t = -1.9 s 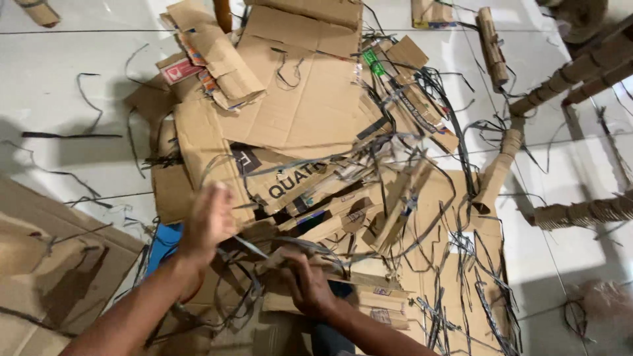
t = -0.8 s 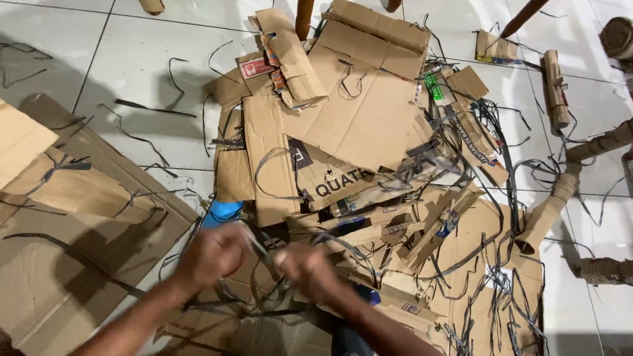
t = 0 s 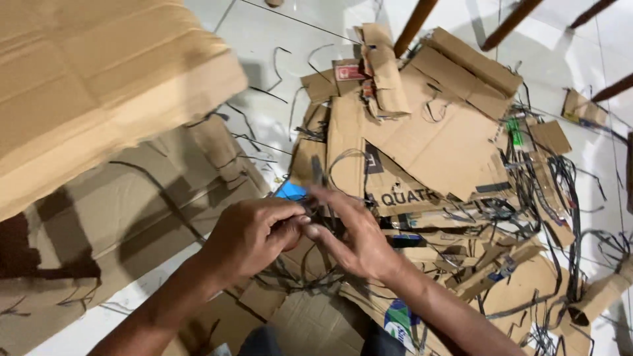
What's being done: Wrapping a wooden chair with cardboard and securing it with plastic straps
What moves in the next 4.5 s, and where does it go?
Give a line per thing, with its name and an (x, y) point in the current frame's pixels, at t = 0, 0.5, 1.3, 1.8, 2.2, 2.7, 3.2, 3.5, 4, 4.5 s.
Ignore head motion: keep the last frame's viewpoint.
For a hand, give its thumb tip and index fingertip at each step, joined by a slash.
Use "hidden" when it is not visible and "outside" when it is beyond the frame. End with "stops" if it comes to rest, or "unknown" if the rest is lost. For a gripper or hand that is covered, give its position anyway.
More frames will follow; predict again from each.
long dark plastic strap: (312, 210) (251, 175) outside outside outside outside outside outside outside outside
left hand: (300, 218)/(302, 226) (95, 250)/(115, 263) outside outside outside outside outside outside outside outside
right hand: (311, 230)/(314, 194) (365, 123)/(377, 118) (23, 199)/outside (45, 203)/outside (21, 184)/outside outside (7, 171)/outside outside outside outside

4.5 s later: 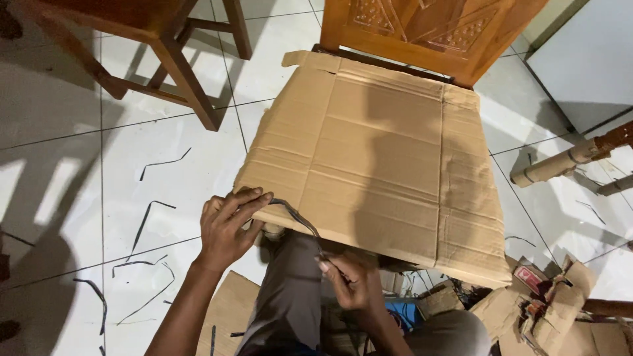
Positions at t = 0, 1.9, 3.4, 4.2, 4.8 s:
long dark plastic strap: (316, 240) (405, 298) (427, 229) (398, 225) (393, 221)
left hand: (260, 213)/(267, 197) (264, 163)/(265, 159) (272, 168)/(272, 173) (251, 163)/(253, 158) (237, 159)/(236, 154)
right hand: (323, 263)/(315, 262) (418, 272)/(422, 273) (335, 201)/(335, 204) (264, 175)/(256, 174) (252, 179)/(253, 172)

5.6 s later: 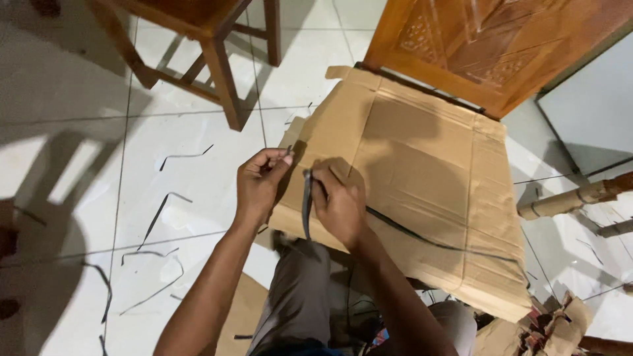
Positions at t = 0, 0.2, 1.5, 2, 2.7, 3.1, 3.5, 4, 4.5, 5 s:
long dark plastic strap: (435, 244) (464, 241) (356, 197) (356, 211) (380, 217) (370, 216) (369, 216) (370, 218) (378, 219) (378, 219)
left hand: (292, 159)/(290, 154) (321, 165)/(323, 158) (534, 270)/(538, 271) (558, 294)/(560, 295) (579, 288)/(580, 284) (572, 293)/(571, 288) (567, 284)/(569, 281) (521, 274)/(525, 269) (524, 272)/(532, 269) (536, 264)/(535, 264)
right hand: (311, 172)/(307, 175) (365, 200)/(363, 191) (501, 316)/(489, 310) (512, 291)/(507, 294) (553, 280)/(553, 280) (562, 285)/(547, 284) (512, 281)/(516, 273) (537, 276)/(541, 271) (549, 278)/(549, 278) (536, 274)/(537, 268)

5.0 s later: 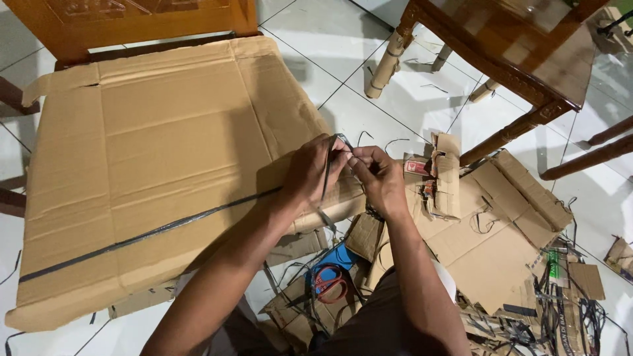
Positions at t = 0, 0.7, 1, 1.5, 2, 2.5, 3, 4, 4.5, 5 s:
left hand: (346, 153)/(346, 153) (344, 160)/(346, 158) (343, 157)/(349, 149) (342, 157)/(347, 153) (362, 172)/(346, 156) (350, 153)/(345, 157) (344, 136)/(342, 137) (273, 112)/(277, 98) (321, 134)/(295, 89) (335, 166)/(329, 166)
right hand: (350, 161)/(349, 156) (352, 159)/(352, 155) (354, 162)/(350, 163) (358, 157)/(355, 161) (360, 154)/(354, 155) (361, 154)/(357, 160) (360, 151)/(358, 163) (355, 170)/(357, 177) (341, 176)/(341, 181) (342, 173)/(344, 180)

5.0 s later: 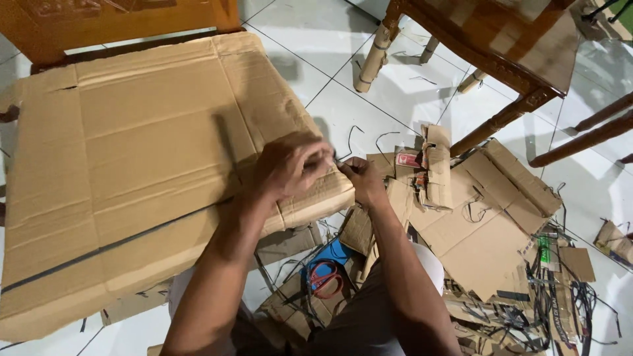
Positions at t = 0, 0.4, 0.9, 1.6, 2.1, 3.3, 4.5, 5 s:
left hand: (323, 158)/(317, 159) (328, 164)/(326, 157) (323, 153)/(318, 154) (323, 153)/(313, 160) (324, 149)/(319, 159) (341, 146)/(340, 155) stops
right hand: (332, 166)/(334, 173) (339, 158)/(342, 166) (352, 151)/(352, 174) (354, 139)/(348, 139) (341, 140)/(335, 142) (345, 138)/(334, 136) (346, 127)/(349, 139) (345, 129)/(347, 139)

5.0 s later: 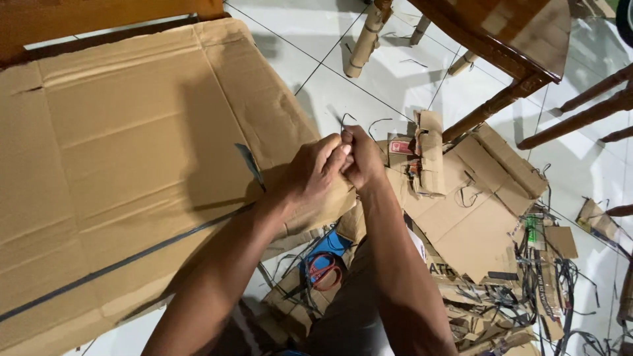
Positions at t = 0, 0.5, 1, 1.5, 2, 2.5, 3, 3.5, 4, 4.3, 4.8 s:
left hand: (346, 148)/(339, 160) (343, 147)/(334, 162) (338, 144)/(328, 157) (330, 137)/(327, 131) (329, 164)/(322, 117) (331, 167)/(353, 105) (329, 169)/(343, 125) (326, 169)/(335, 134) (327, 170)/(332, 166) (335, 168)/(332, 167) (335, 172)/(327, 171)
right hand: (345, 128)/(347, 139) (333, 160)/(338, 174) (336, 162)/(336, 166) (336, 160)/(334, 166) (336, 163)/(335, 166) (346, 171)/(345, 173) (340, 162)/(345, 161) (338, 169)/(335, 161) (339, 158)/(335, 164) stops

